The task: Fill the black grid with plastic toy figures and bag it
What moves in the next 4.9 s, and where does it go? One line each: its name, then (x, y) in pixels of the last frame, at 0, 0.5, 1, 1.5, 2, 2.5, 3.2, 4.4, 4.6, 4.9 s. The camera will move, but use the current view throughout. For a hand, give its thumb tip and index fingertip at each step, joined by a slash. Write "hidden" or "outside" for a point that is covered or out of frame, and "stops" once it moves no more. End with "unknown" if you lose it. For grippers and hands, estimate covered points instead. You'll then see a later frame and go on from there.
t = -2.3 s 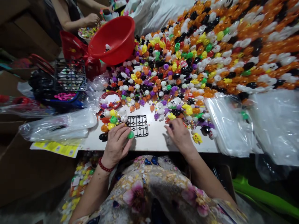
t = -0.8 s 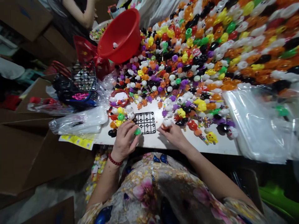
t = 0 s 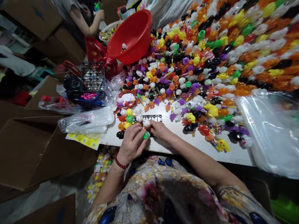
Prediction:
black plastic grid: (146, 122) (147, 121) (150, 125) (150, 127) (152, 129) (153, 132) (153, 126) (149, 124) stops
black toy figure: (188, 129) (188, 129) (188, 129) (189, 130) (148, 117) (146, 116) hidden hidden hidden hidden
black toy figure: hidden hidden hidden hidden (192, 129) (192, 129) hidden (155, 126) (160, 121) (155, 114)
left hand: (144, 138)/(148, 130) (146, 138)/(149, 130) (150, 135)/(154, 124) (147, 132)/(149, 121) (145, 132)/(147, 123) (148, 132)/(146, 115) (146, 129)/(149, 120) stops
right hand: (149, 129)/(146, 128) (149, 130)/(145, 130) (156, 132)/(153, 127) (197, 132)/(194, 126) (152, 117)/(150, 119) (145, 120)/(144, 121) (184, 128)/(178, 126) (164, 125)/(161, 124) (159, 125)/(156, 122) (149, 122)/(149, 120)

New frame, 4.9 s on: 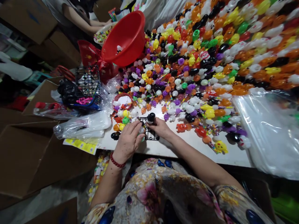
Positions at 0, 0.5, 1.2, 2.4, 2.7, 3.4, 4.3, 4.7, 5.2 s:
black plastic grid: (146, 129) (146, 130) (149, 138) (147, 140) (145, 139) (144, 144) (147, 139) (145, 141) (145, 142)
black toy figure: (151, 118) (148, 120) (147, 127) hidden hidden hidden hidden hidden hidden
orange toy figure: (180, 128) (180, 128) (180, 128) (180, 128) (168, 120) (144, 120) (145, 129) hidden hidden
black toy figure: (189, 118) (189, 118) (189, 118) (189, 118) (189, 118) (189, 118) (168, 118) (153, 120) (149, 122)
left hand: (142, 134)/(144, 123) (142, 133)/(143, 122) (148, 134)/(149, 123) (143, 141)/(147, 128) (139, 135)/(145, 124) (141, 134)/(147, 123) (142, 134)/(147, 124) stops
right hand: (146, 125)/(146, 122) (145, 124)/(142, 121) (144, 129)/(140, 124) (194, 128)/(190, 126) (175, 126)/(172, 125) (144, 125)/(138, 118) (178, 125)/(176, 126) (149, 125)/(148, 124) (149, 127)/(146, 123)

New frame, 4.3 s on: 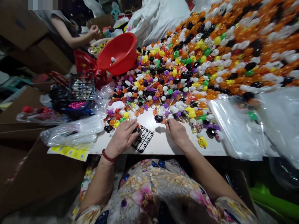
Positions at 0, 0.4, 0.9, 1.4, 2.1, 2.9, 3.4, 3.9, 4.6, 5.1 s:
black plastic grid: (141, 137) (140, 140) (140, 141) (141, 140) (136, 134) (138, 122) (138, 123) (138, 122) (139, 120) (139, 123)
white toy figure: hidden hidden hidden hidden (128, 133) (139, 121) (140, 121) (140, 122) (140, 120) (140, 123)
black toy figure: hidden hidden hidden hidden (133, 129) (141, 115) stops
black toy figure: (158, 118) (146, 121) (142, 124) (141, 124) (139, 122) (140, 108) stops
white toy figure with purple stem: hidden (167, 127) (167, 127) (167, 127) (167, 127) (153, 123) (150, 122) (147, 126) (146, 123) (147, 129)
left hand: (136, 133)/(140, 124) (137, 133)/(140, 124) (137, 133)/(140, 123) (139, 134)/(140, 121) (137, 155)/(141, 147) (148, 140)/(148, 132) (146, 142)/(145, 133) stops
right hand: (167, 124)/(166, 125) (142, 127)/(141, 126) (142, 129)/(139, 126) (143, 128)/(139, 126) (179, 128)/(176, 126) (148, 132)/(150, 132) (145, 131)/(145, 131) (147, 132)/(145, 134) stops

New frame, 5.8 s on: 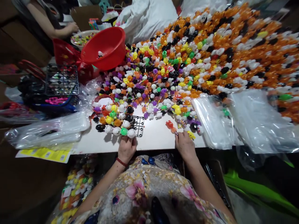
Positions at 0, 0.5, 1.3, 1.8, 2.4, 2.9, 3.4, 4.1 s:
red toy figure: (170, 125) (144, 121) (133, 125) (133, 124) (133, 124) (135, 124) hidden hidden
yellow toy figure: (191, 135) (191, 135) (191, 135) (188, 135) (160, 126) (140, 113) (137, 117) hidden
yellow toy figure: (177, 110) (177, 110) (177, 110) (177, 110) (177, 110) (177, 110) (177, 110) (177, 117)
left hand: (134, 138)/(135, 135) (130, 145)/(133, 142) (133, 141)/(138, 135) (153, 150)/(161, 143) (148, 138)/(150, 134) (134, 136)/(138, 128) (137, 123)/(138, 112) (138, 122)/(140, 117)
right hand: (176, 136)/(176, 137) (136, 128)/(137, 127) (139, 131)/(136, 126) (187, 137)/(186, 130) (147, 136)/(147, 135) (136, 120)/(136, 119) (135, 122)/(133, 121) (165, 129)/(168, 130)

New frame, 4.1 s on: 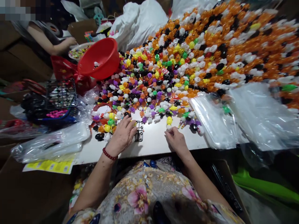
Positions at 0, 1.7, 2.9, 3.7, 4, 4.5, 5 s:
yellow toy figure: (170, 121) (133, 117) (124, 117) (116, 117) (119, 115) (126, 115) (124, 116)
white toy figure: hidden hidden (140, 125) (139, 133) (140, 134) (136, 136) (137, 135)
left hand: (134, 128)/(136, 122) (140, 141)/(144, 125) (138, 145)/(139, 138) stops
right hand: (164, 131)/(167, 133) (136, 123)/(133, 121) (144, 137)/(144, 135) (137, 138)/(137, 137) (138, 137)/(137, 138) (147, 129)/(145, 124) (157, 115)/(155, 117)

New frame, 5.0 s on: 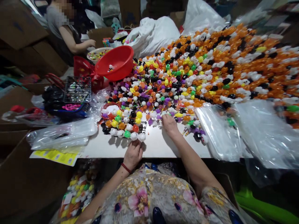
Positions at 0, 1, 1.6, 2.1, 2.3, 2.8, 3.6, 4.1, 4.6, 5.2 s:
white toy figure: (164, 114) (149, 128) (142, 129) stops
white toy figure: hidden hidden hidden hidden hidden (150, 122) (144, 123) stops
black toy figure: hidden (175, 119) (175, 119) (175, 119) (175, 119) (175, 119) (175, 119) (175, 119) (175, 119) (158, 113)
right hand: (163, 119)/(160, 121) (144, 134)/(144, 132) (143, 133)/(141, 133) (169, 122)/(166, 121) (164, 123)/(160, 121) (143, 128)/(144, 126) (144, 129)/(142, 129) (157, 127)/(154, 125) (177, 119)/(174, 118) (151, 121)/(151, 120)

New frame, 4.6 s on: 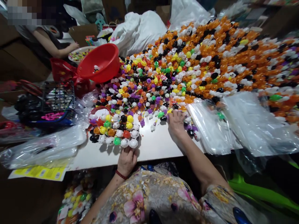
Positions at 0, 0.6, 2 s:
black plastic grid: (117, 132) (117, 133) (124, 132)
black toy figure: (124, 119) (123, 119) (131, 120)
yellow toy figure: (130, 119) (130, 119) (136, 124)
white toy figure: (133, 143) (132, 144) (127, 148)
white toy figure: (135, 134) (134, 134) (133, 140)
white toy figure: (136, 126) (135, 127) (138, 134)
black toy figure: (164, 119) (148, 115) (141, 130)
left hand: (134, 151)/(136, 144) (135, 150)/(136, 143) (128, 151)/(131, 148)
right hand: (169, 118)/(167, 117) (143, 123)/(143, 122) (142, 133)/(140, 134)

